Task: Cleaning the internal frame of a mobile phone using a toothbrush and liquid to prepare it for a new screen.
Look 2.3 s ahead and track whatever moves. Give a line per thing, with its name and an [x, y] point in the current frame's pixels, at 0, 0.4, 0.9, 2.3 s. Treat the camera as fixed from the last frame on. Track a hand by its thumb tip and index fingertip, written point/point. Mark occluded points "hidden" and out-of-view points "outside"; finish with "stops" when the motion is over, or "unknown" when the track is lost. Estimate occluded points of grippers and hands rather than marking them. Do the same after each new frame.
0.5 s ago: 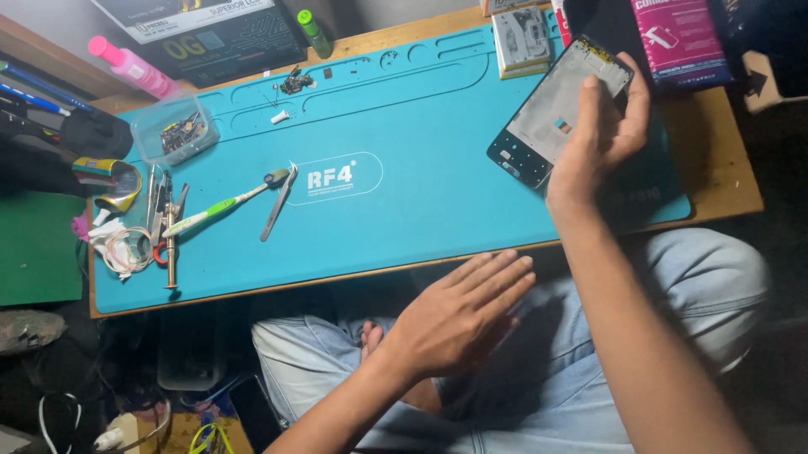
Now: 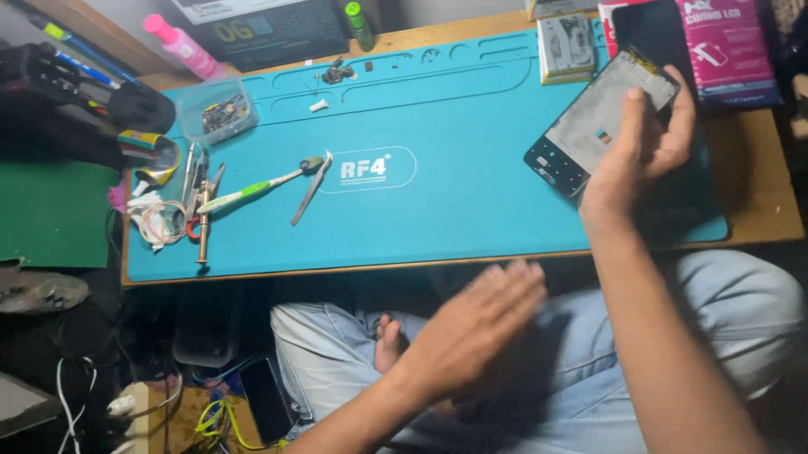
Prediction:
mobile phone frame: [601, 122] [601, 124] [578, 125] [578, 123]
left hand: [509, 332]/[543, 294] [488, 319]/[450, 244] [354, 219]/[311, 183] [376, 233]/[369, 218]
right hand: [638, 94]/[670, 72] [635, 97]/[662, 75] [605, 96]/[629, 67] [609, 93]/[633, 65]

